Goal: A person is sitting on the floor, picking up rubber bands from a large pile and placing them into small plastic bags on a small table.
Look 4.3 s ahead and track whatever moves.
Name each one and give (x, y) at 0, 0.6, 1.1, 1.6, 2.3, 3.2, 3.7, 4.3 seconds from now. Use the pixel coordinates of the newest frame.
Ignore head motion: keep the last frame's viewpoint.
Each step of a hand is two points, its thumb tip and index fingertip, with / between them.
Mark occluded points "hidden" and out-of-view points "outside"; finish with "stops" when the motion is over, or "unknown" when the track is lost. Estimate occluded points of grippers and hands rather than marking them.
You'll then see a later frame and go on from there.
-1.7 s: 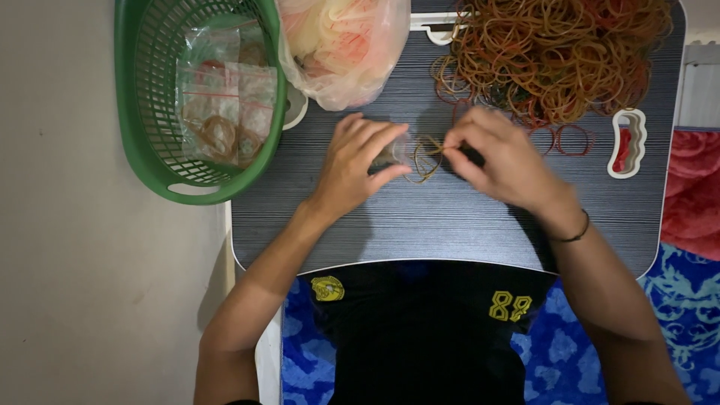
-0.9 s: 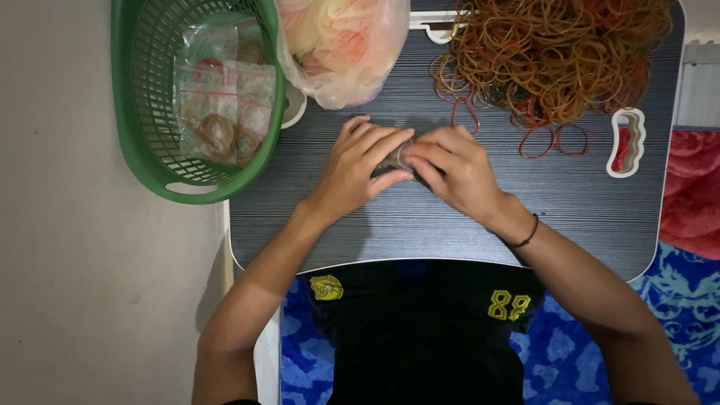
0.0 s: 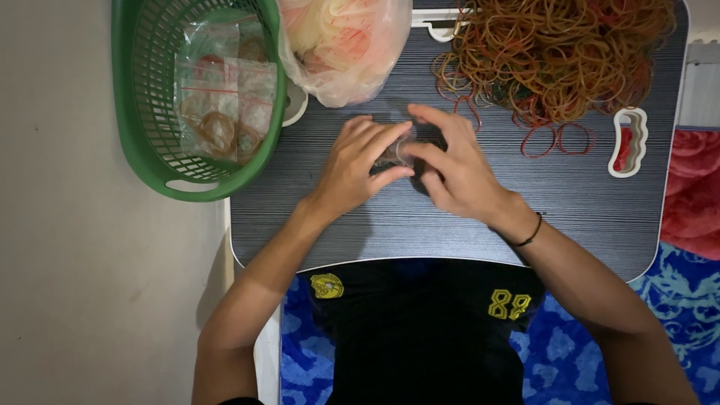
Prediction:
tan rubber band: hidden hidden hidden hidden hidden (429, 163) (413, 146) hidden
right hand: (426, 162)/(402, 153) (430, 159)/(403, 146) (427, 162)/(400, 151) (424, 162)/(391, 169) (445, 149)/(417, 144) (441, 158)/(445, 153) (420, 145)/(427, 142) (417, 164)/(396, 158)

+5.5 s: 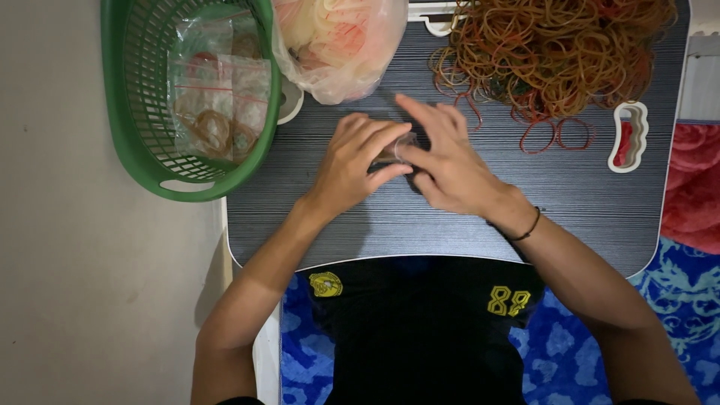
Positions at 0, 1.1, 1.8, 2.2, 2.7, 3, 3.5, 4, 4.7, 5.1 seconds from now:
small clear zip bag: (391, 151) (395, 159) (395, 159) (390, 145) (389, 144) (384, 133) (382, 134) (383, 135) stops
tan rubber band: hidden hidden hidden hidden hidden hidden hidden (405, 171) (421, 141) (418, 144)
left hand: (410, 169)/(411, 125) (415, 178)/(419, 135) (415, 176)/(419, 135) (411, 162)/(406, 117) (409, 160)/(405, 117) (404, 148)/(394, 104) (404, 148)/(392, 103) (402, 150)/(391, 107) (403, 154)/(400, 112) (404, 157)/(400, 114)
right hand: (414, 169)/(395, 157) (406, 174)/(382, 165) (408, 175)/(400, 167) (418, 159)/(403, 150) (422, 154)/(398, 146) (431, 148)/(422, 143) (412, 188)/(425, 179) (416, 180)/(427, 178) (444, 149)/(435, 148) (435, 153)/(441, 130)

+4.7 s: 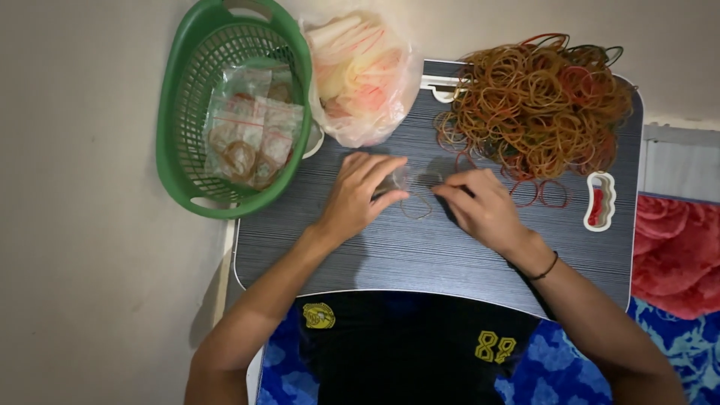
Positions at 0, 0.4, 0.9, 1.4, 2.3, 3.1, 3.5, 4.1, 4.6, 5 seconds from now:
tan rubber band: (415, 208) (415, 208) (415, 208) (415, 208) (415, 208) (415, 208) (415, 208) (416, 203) (416, 183) hidden
right hand: (443, 194)/(436, 192) (436, 197)/(442, 177) (441, 182)/(448, 182) (426, 187)/(430, 187) (429, 186)/(408, 181) (423, 197)/(402, 190) (427, 218)/(429, 196) (425, 205)/(437, 199) (430, 181)/(434, 180) (407, 184)/(408, 182)

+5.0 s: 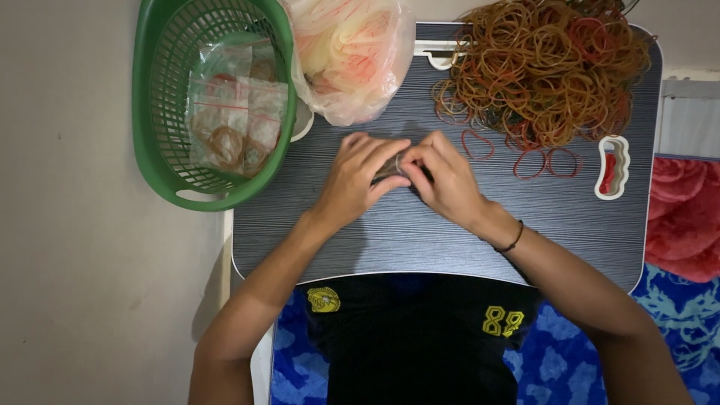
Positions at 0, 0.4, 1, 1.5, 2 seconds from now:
left hand: (411, 184)/(412, 141) (409, 184)/(411, 142) (409, 181)/(410, 141) (409, 180)/(409, 140) (389, 153)/(395, 128)
right hand: (404, 162)/(405, 160) (408, 169)/(400, 174) (412, 179)/(401, 173) (411, 178)/(405, 175) (417, 161)/(408, 155)

